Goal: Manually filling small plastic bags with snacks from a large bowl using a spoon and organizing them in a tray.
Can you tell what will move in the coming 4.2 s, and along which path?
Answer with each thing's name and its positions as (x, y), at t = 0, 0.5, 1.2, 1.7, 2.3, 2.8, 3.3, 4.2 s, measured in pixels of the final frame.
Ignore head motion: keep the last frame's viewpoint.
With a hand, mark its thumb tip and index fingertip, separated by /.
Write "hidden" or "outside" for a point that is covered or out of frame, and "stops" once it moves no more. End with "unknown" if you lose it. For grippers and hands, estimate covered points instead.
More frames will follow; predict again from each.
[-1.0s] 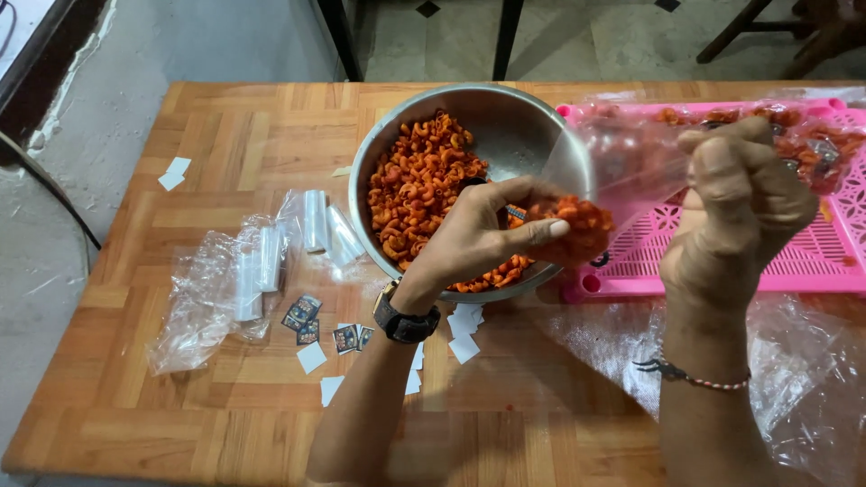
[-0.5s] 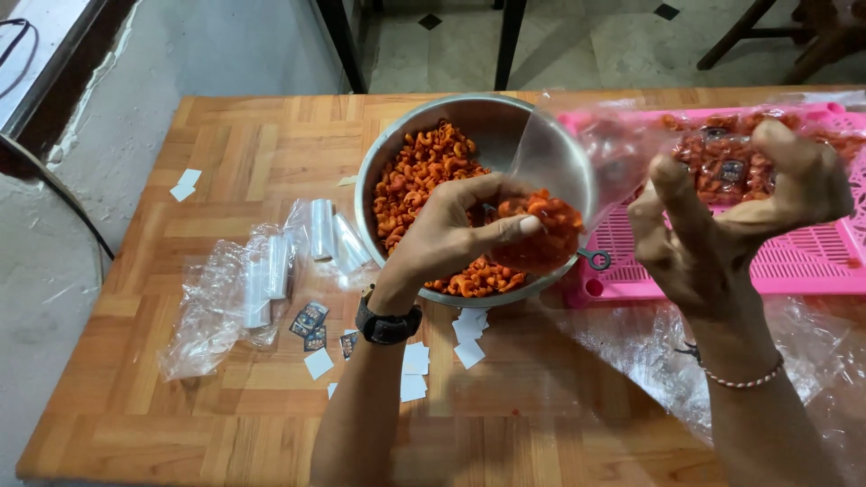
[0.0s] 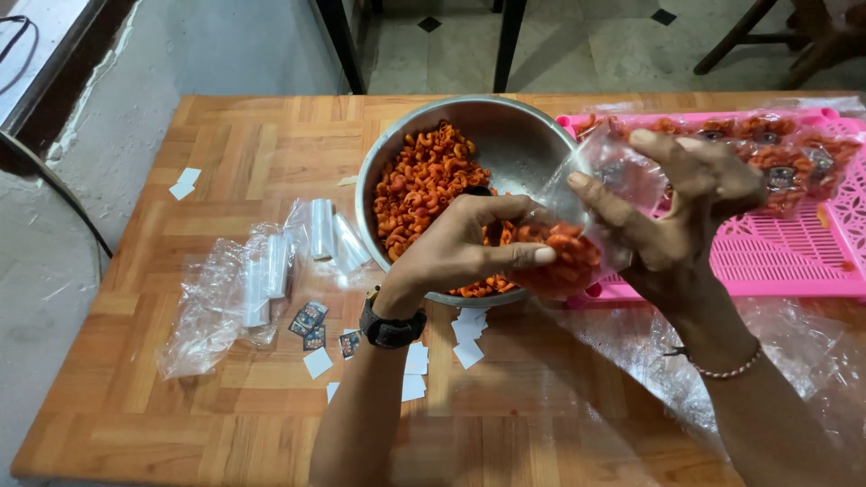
clear plastic bag of orange snacks: (556, 254) (567, 223) (570, 241) (563, 369) (541, 369) stops
small black label sticker: (313, 314) (313, 314) (313, 314) (313, 314) (313, 314) (300, 314) (359, 311) (562, 301)
left hand: (555, 257)/(553, 244) (563, 216)/(563, 186) (571, 234)/(552, 220) (503, 372)/(512, 338) (320, 322)/(303, 302) (310, 317)/(300, 304) (295, 309)/(298, 311) (540, 313)/(534, 263)
right hand: (572, 203)/(581, 173) (560, 230)/(558, 179) (626, 255)/(591, 217) (584, 364)/(573, 340) (554, 354)/(581, 342) (575, 344)/(588, 335) (589, 348)/(595, 332) (557, 302)/(548, 293)

